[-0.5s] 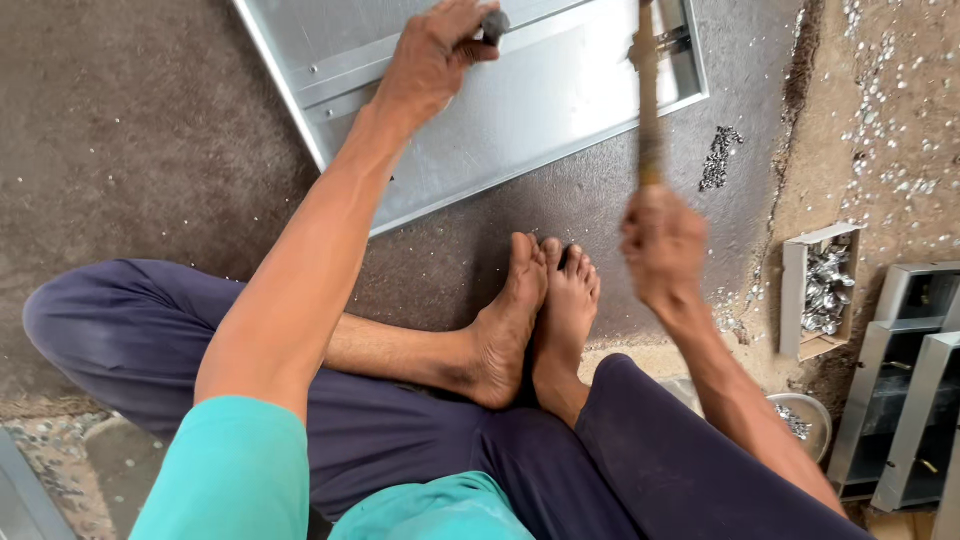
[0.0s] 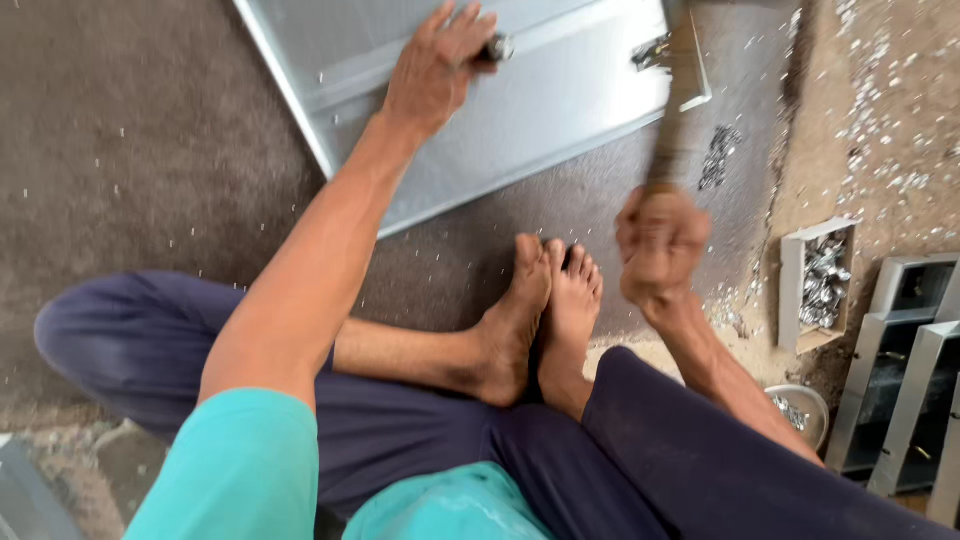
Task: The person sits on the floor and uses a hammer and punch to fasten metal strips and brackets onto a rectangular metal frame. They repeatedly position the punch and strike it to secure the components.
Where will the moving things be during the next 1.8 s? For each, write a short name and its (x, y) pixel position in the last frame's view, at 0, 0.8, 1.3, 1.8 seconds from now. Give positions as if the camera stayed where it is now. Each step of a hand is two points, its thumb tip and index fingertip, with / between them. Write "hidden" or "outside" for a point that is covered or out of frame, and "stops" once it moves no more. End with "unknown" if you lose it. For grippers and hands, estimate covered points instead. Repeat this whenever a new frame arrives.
wooden-handled hammer: (675, 105) (651, 81) (646, 223) hidden
metal punch: (494, 50) outside outside (528, 235)
rectangular metal tray frame: (483, 87) (483, 87) (483, 87) (527, 31)
left hand: (484, 57)/(497, 19) outside outside (526, 186)/(513, 134)
right hand: (650, 207)/(623, 234) (628, 165)/(618, 187) (647, 282)/(641, 279) (621, 153)/(611, 124)

